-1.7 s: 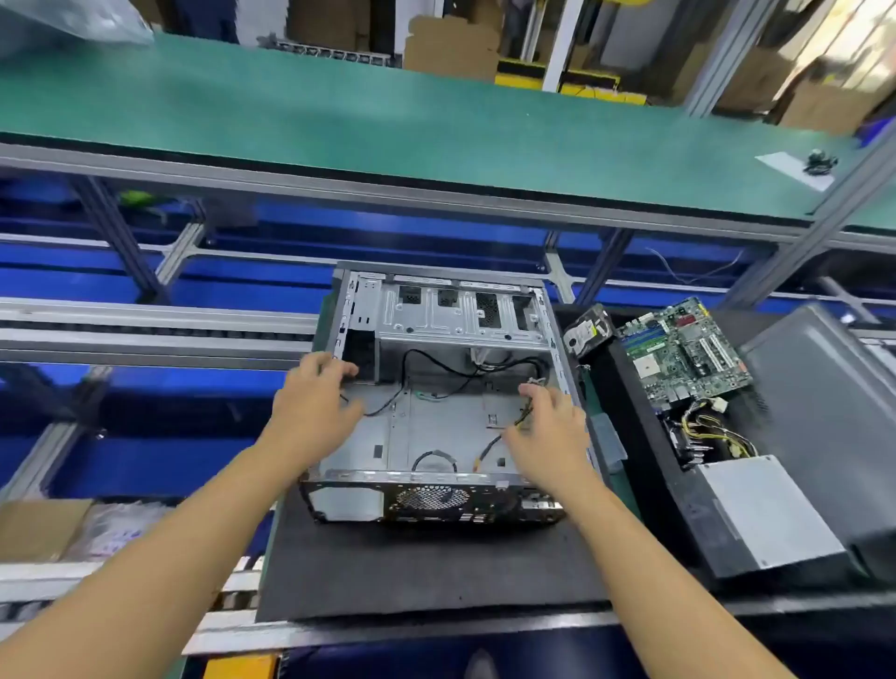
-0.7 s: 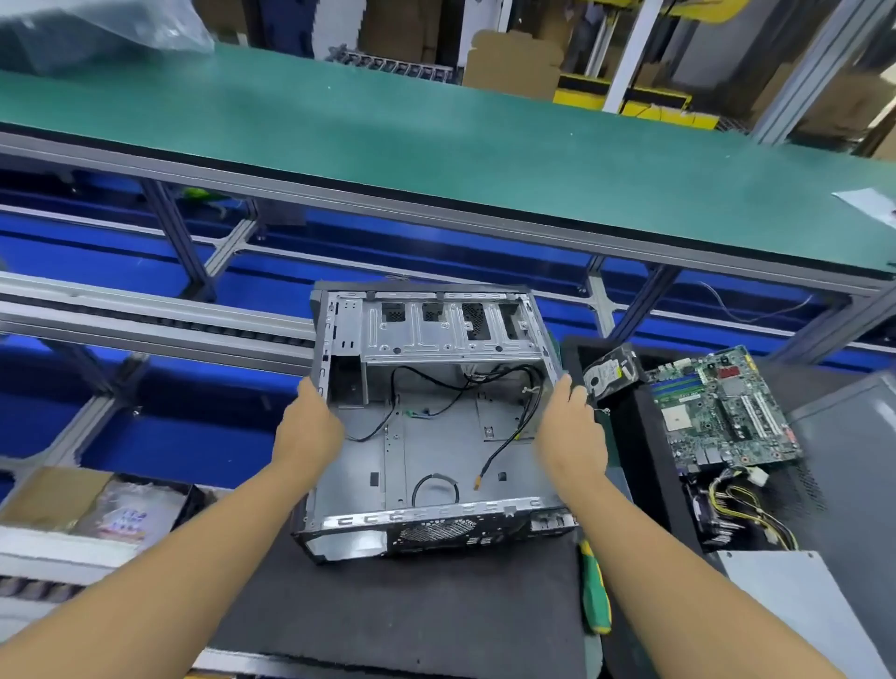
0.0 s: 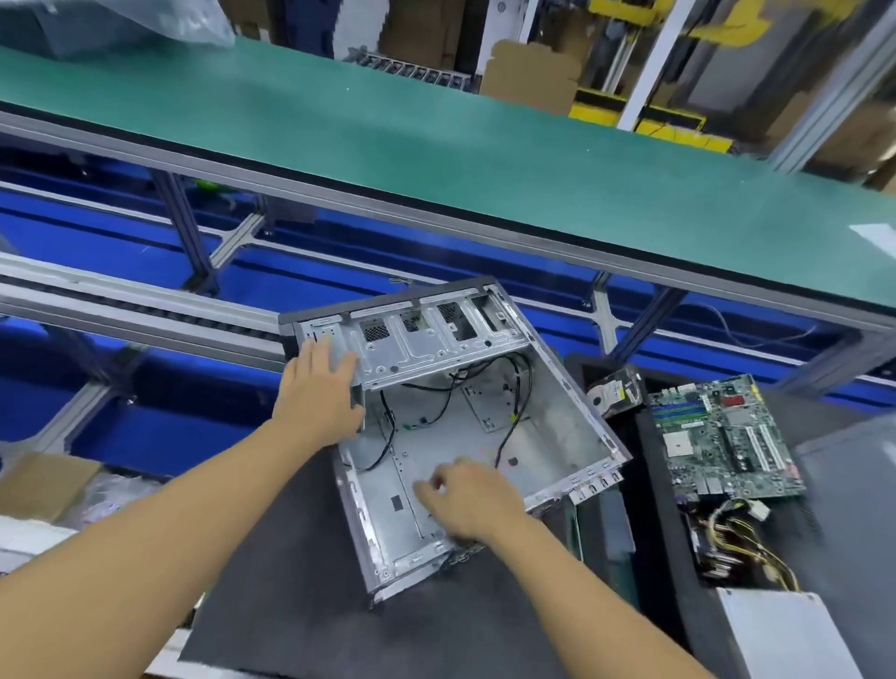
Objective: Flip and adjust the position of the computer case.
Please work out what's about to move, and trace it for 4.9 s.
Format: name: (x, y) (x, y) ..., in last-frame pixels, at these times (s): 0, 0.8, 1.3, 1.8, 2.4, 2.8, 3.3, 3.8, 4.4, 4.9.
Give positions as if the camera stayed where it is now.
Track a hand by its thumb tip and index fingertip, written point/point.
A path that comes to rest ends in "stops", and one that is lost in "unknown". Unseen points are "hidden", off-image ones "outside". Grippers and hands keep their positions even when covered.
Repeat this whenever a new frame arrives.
open metal computer case: (451, 431) (406, 421) (416, 428) (424, 431) (428, 418) (408, 425) (402, 433) (418, 421) (433, 395) (452, 314)
left hand: (359, 403)/(350, 349) (368, 422)/(338, 355) (365, 388)/(332, 339) (383, 441)/(337, 383) (402, 392)/(401, 347) (387, 396)/(376, 353) (395, 426)/(367, 414) (361, 379)/(318, 348) (364, 337)/(324, 361) (365, 303)/(335, 323)
right hand: (420, 482)/(435, 490) (514, 468)/(538, 501) (524, 484)/(584, 459) (589, 443)/(598, 414) (407, 476)/(439, 484) (424, 479)/(451, 469) (548, 444)/(566, 405) (547, 446)/(578, 431) (543, 416)/(550, 418) (560, 366)/(560, 351)

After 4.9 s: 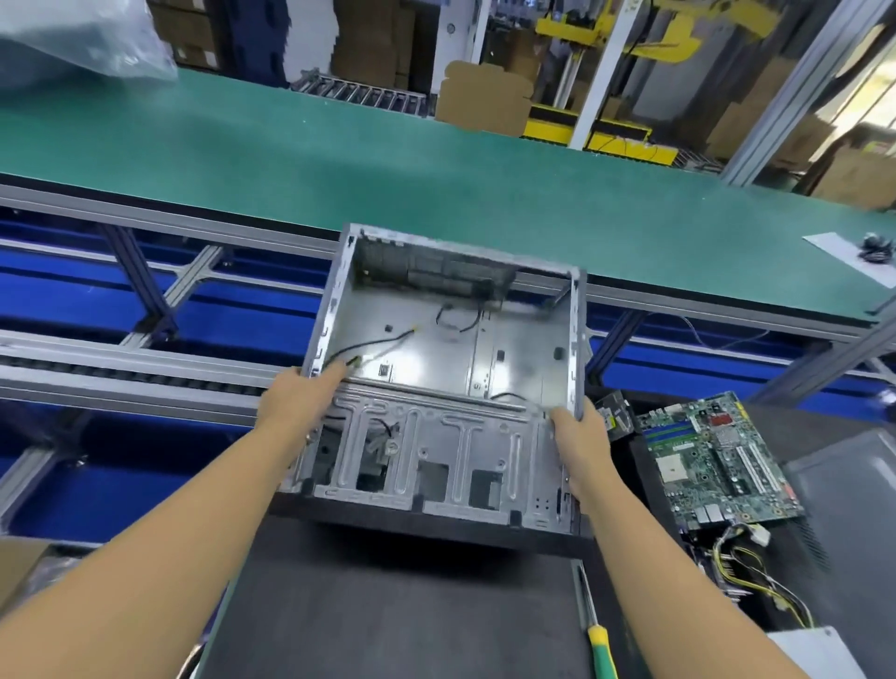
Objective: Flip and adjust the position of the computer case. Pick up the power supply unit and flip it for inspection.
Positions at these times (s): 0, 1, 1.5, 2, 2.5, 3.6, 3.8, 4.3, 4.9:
open metal computer case: (445, 385) (445, 346) (441, 356) (444, 336) (449, 322) (425, 317) stops
left hand: (343, 363)/(310, 384) (323, 366)/(323, 372) (330, 399)/(311, 409) (341, 385)/(332, 387) (350, 363)/(344, 370) (475, 492)/(485, 506) (528, 543)/(536, 549) (671, 596)/(669, 609) (779, 647)/(700, 626)
right hand: (556, 412)/(553, 395) (553, 403)/(587, 361) (532, 447)/(537, 448) (529, 425)/(534, 423) (529, 407)/(536, 402) (557, 532)/(548, 497) (582, 577)/(581, 529) (743, 658)/(742, 620) (839, 673)/(866, 644)

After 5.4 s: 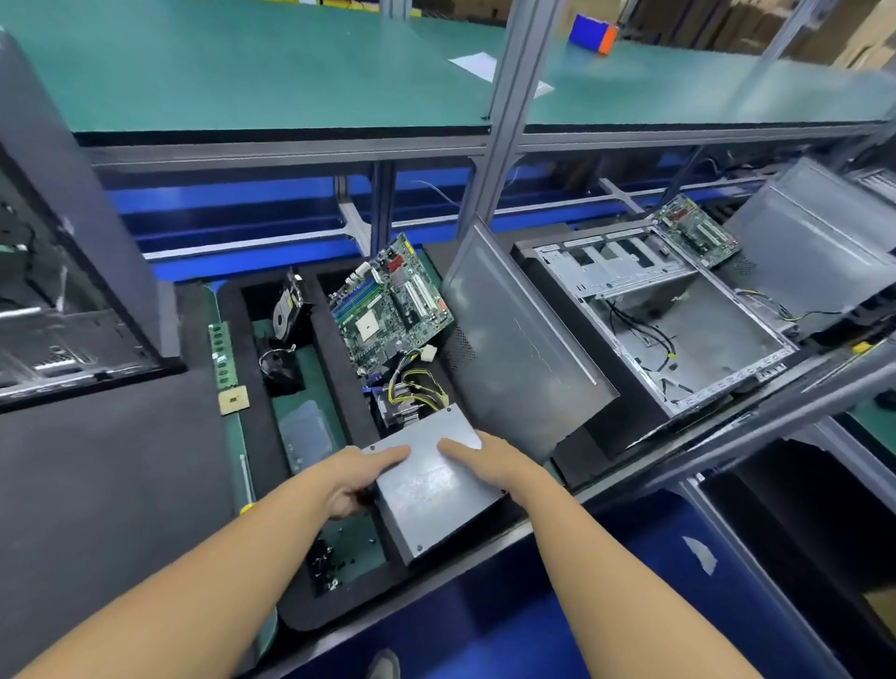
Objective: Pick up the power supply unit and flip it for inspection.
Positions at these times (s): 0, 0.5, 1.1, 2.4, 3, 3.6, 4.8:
gray power supply unit: (431, 480) (387, 483) (121, 509) outside outside outside outside
left hand: (418, 453)/(386, 465) (371, 434)/(351, 462) (31, 443)/(55, 495) outside outside outside outside
right hand: (438, 438)/(449, 437) (404, 435)/(403, 443) (164, 453)/(167, 480) (100, 493)/(91, 492) outside outside outside

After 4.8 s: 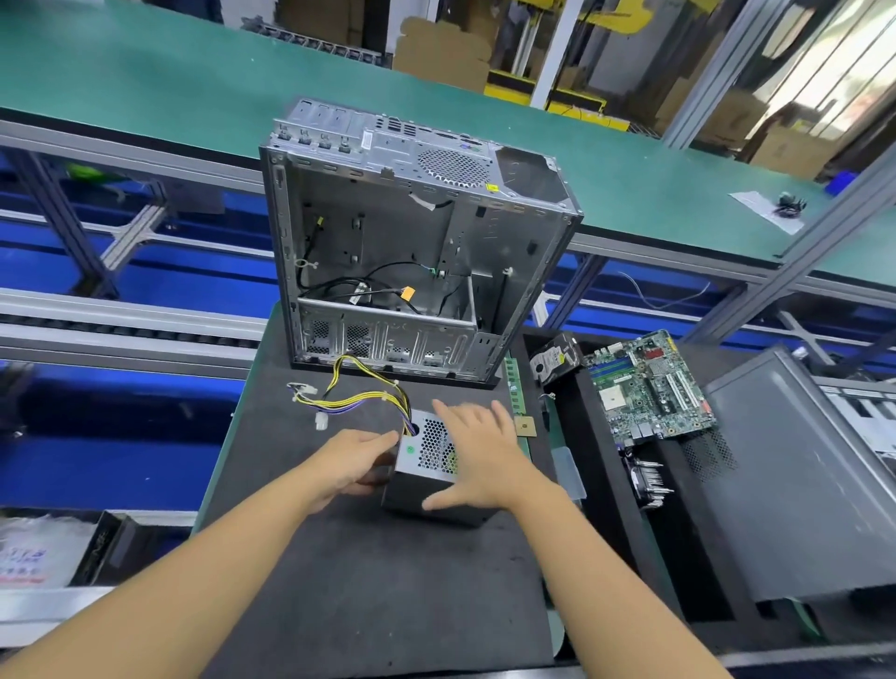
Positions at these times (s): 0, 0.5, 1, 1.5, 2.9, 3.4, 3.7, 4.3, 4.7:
gray power supply unit: (441, 469) (436, 436) (412, 435) (404, 442) (390, 441) (383, 466) (383, 483) (383, 514) (389, 515)
left hand: (398, 434)/(407, 452) (375, 441)/(384, 445) (373, 432)/(377, 406) (361, 411)/(370, 417) (356, 416)/(345, 405) (361, 468)/(338, 423) (353, 448)/(319, 473) (381, 465)/(370, 453) (383, 462)/(378, 435)
right hand: (421, 501)/(436, 398) (458, 466)/(481, 392) (442, 478)/(452, 414) (441, 485)/(441, 425) (425, 496)/(438, 405) (442, 459)/(424, 442) (438, 449)/(426, 439) (426, 448)/(416, 453) (434, 439)/(437, 440)

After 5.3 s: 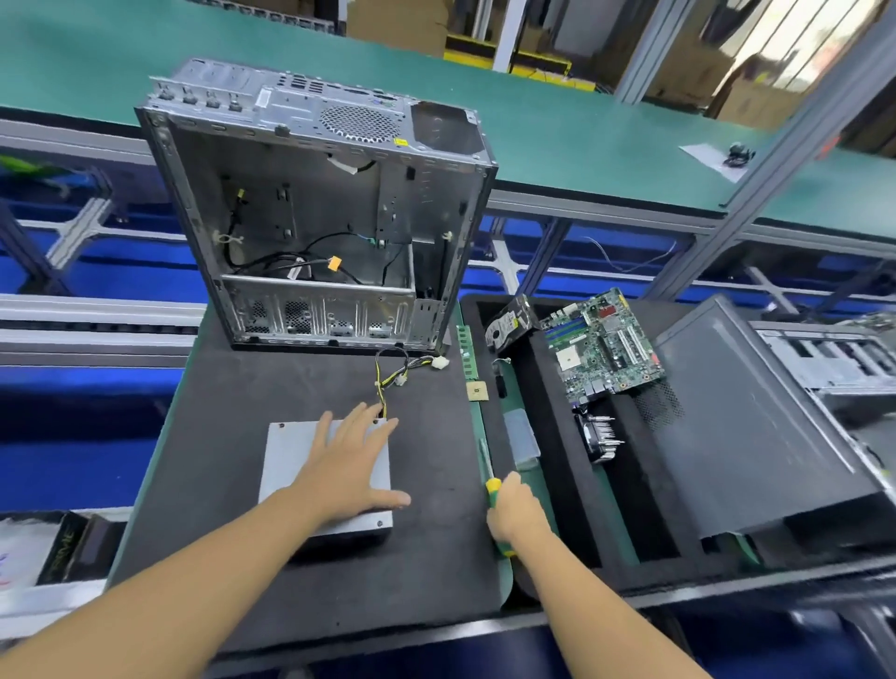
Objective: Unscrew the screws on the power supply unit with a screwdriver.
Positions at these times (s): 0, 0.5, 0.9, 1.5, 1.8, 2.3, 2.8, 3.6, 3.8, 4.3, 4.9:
green and yellow screwdriver: (494, 490) (452, 407) (404, 384) (363, 342) (370, 347) (344, 340) (325, 343) stops
left hand: (410, 494)/(393, 413) (364, 450)/(355, 411) (352, 426)/(352, 383) (371, 415)/(378, 414) (369, 416)/(377, 418) (352, 421)/(373, 419) (363, 422)/(371, 419) stops
right hand: (490, 508)/(508, 487) (447, 414)/(446, 406) (413, 386)/(413, 374) (407, 339)/(423, 345) (408, 343)/(423, 352) (365, 353)/(392, 333) (368, 372)/(357, 351) (369, 350)/(364, 331) (378, 357)/(354, 338) (358, 344)/(356, 331) (351, 339)/(353, 348)

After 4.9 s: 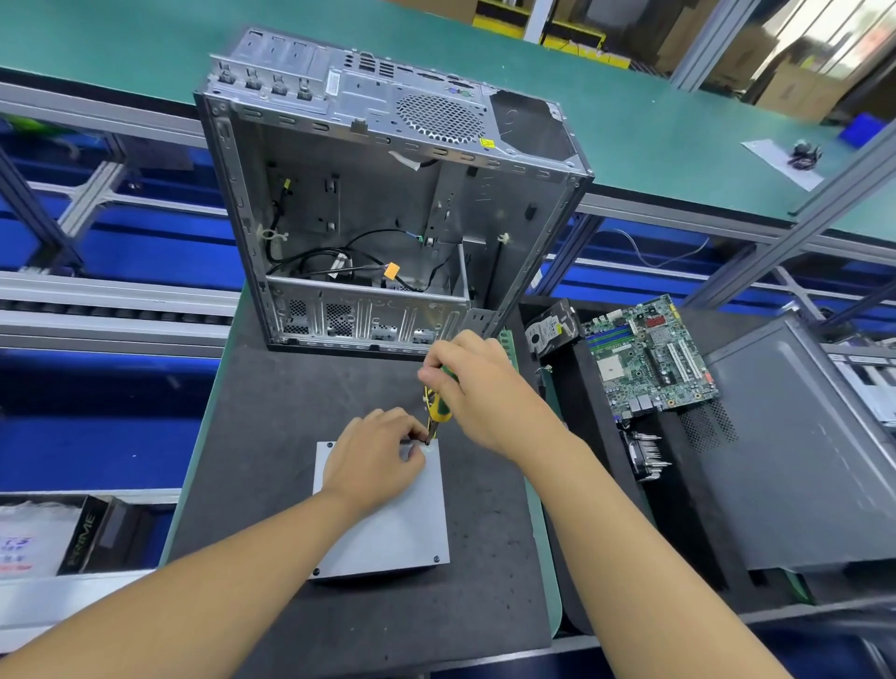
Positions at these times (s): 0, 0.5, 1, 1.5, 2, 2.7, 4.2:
right hand: (424, 369)/(422, 377) (426, 367)/(430, 372) (445, 383)/(429, 359) (429, 370)/(430, 371) (431, 387)/(431, 377) (433, 371)/(436, 379) (435, 374)/(430, 359)

